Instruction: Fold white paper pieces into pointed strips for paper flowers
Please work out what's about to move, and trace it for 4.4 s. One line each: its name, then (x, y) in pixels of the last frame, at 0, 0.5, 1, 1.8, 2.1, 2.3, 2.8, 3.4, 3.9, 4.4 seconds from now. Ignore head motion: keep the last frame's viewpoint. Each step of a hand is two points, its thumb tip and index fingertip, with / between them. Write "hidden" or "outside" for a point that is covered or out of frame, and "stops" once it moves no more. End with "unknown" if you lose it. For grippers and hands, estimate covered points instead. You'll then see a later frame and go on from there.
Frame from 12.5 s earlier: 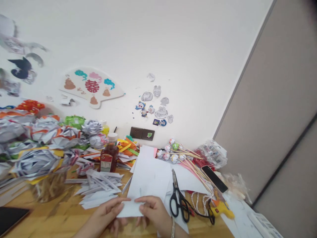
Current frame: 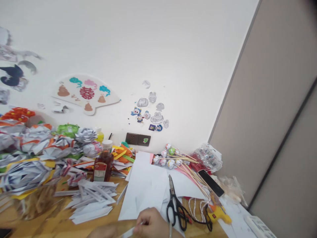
white paper piece folded into a strip: (128, 233) (129, 232) (129, 223) (125, 237) outside outside (125, 234) (130, 224) (119, 210) (106, 200)
right hand: (132, 230)/(134, 234) (129, 236)/(135, 237) (138, 218)/(141, 224) (133, 235)/outside outside outside (131, 233)/outside (140, 207)/(137, 211) (141, 208)/(137, 208) (136, 221)/(134, 214)

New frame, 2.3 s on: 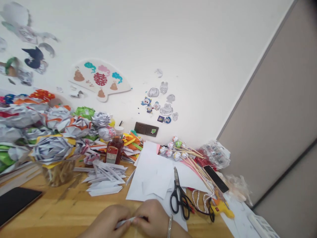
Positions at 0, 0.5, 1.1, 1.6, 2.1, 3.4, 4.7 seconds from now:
white paper piece folded into a strip: (129, 221) (134, 210) (139, 203) (129, 190) (117, 180) stops
white paper piece: hidden hidden hidden hidden hidden (144, 197) (139, 205)
left hand: (136, 220)/(134, 228) (136, 210)/(133, 220) (136, 212)/(140, 211) (131, 198)/(132, 198) (132, 197)/(130, 210) (132, 200)/(130, 216) (132, 200)/(130, 218)
right hand: (133, 221)/(135, 228) (138, 211)/(137, 214) (147, 190)/(143, 193) (147, 191)/(144, 190) (143, 201)/(141, 195) (152, 190)/(150, 196) (135, 220)/(134, 199)

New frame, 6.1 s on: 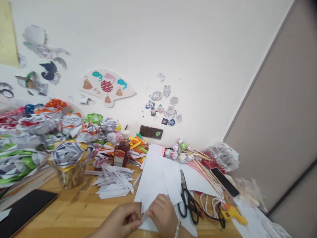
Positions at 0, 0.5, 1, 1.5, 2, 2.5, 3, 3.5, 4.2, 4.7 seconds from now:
white paper piece: (148, 220) (146, 218) (148, 215) (143, 214) (142, 215) (141, 216) (142, 219) stops
left hand: (143, 221)/(136, 228) (136, 220)/(133, 225) (142, 211)/(138, 222) (136, 198)/(132, 211) (141, 205)/(149, 220) (145, 215)/(152, 217) (146, 231)/(149, 231) (147, 232)/(151, 233) (147, 222)/(144, 231) (148, 222)/(144, 232)
right hand: (149, 213)/(149, 217) (148, 209)/(142, 203) (152, 205)/(149, 211) (157, 195)/(155, 196) (151, 205)/(151, 198) (151, 207)/(150, 200) (144, 217)/(145, 204) (145, 215)/(145, 212) (145, 215)/(146, 206) (146, 215)/(146, 206)

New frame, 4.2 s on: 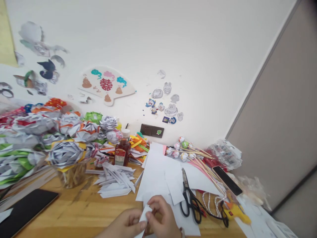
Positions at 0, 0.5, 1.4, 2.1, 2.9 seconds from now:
left hand: (149, 222)/(147, 231) (150, 222)/(147, 231) (151, 230)/(149, 230) (151, 223)/(146, 227) (152, 222)/(147, 228)
right hand: (147, 214)/(148, 206) (148, 214)/(148, 206) (150, 212)/(149, 204) (151, 208)/(151, 201) (153, 201)/(154, 196)

